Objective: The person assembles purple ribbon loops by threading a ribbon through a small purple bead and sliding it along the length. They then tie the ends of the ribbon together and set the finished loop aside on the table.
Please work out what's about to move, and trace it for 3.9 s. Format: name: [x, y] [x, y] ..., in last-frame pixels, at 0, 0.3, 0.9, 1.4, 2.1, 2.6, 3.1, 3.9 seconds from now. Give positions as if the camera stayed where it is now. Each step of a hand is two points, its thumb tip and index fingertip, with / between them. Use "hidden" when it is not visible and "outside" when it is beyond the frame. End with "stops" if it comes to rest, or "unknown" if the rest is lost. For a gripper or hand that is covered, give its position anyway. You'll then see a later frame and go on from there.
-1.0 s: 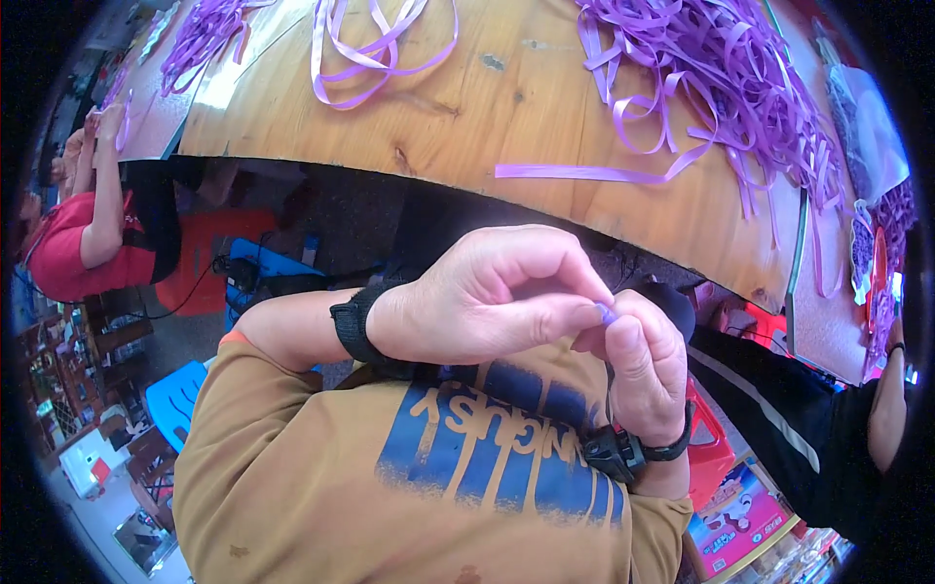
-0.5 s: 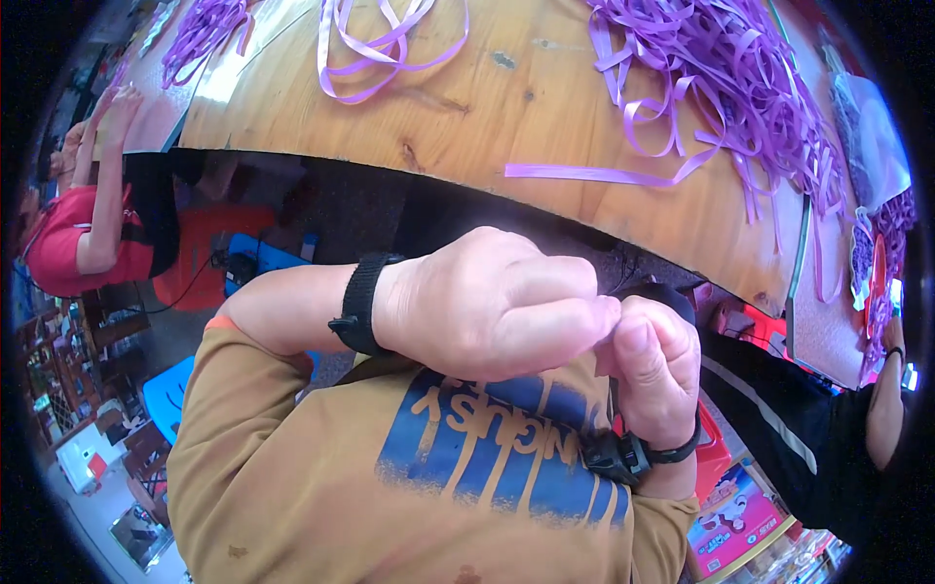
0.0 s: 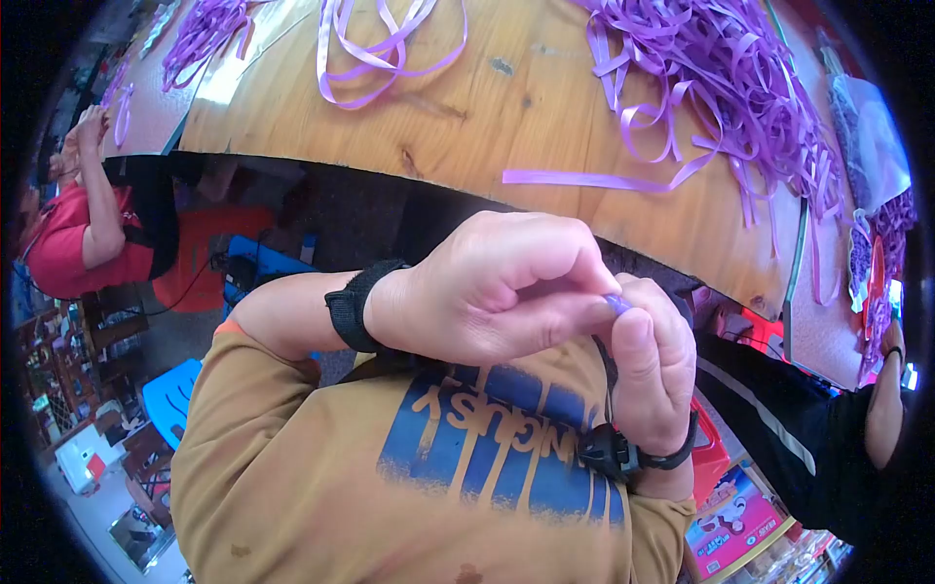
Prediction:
purple ribbon loop with bead: [617, 304] [608, 308] [602, 292] [598, 298] [599, 319] [592, 319] [581, 279] [423, 27]
left hand: [591, 309]/[601, 293] [589, 313]/[601, 297] [580, 305]/[589, 290] [579, 302]/[589, 290] [569, 326]/[598, 311] [563, 318]/[589, 312] [505, 208]/[533, 160] outside
right hand: [627, 312]/[596, 317] [608, 318]/[603, 332] [621, 290]/[584, 321] [602, 302]/[590, 322] [604, 320]/[587, 347] [599, 317]/[567, 349] [713, 299]/[682, 285] [674, 269]/[636, 211]

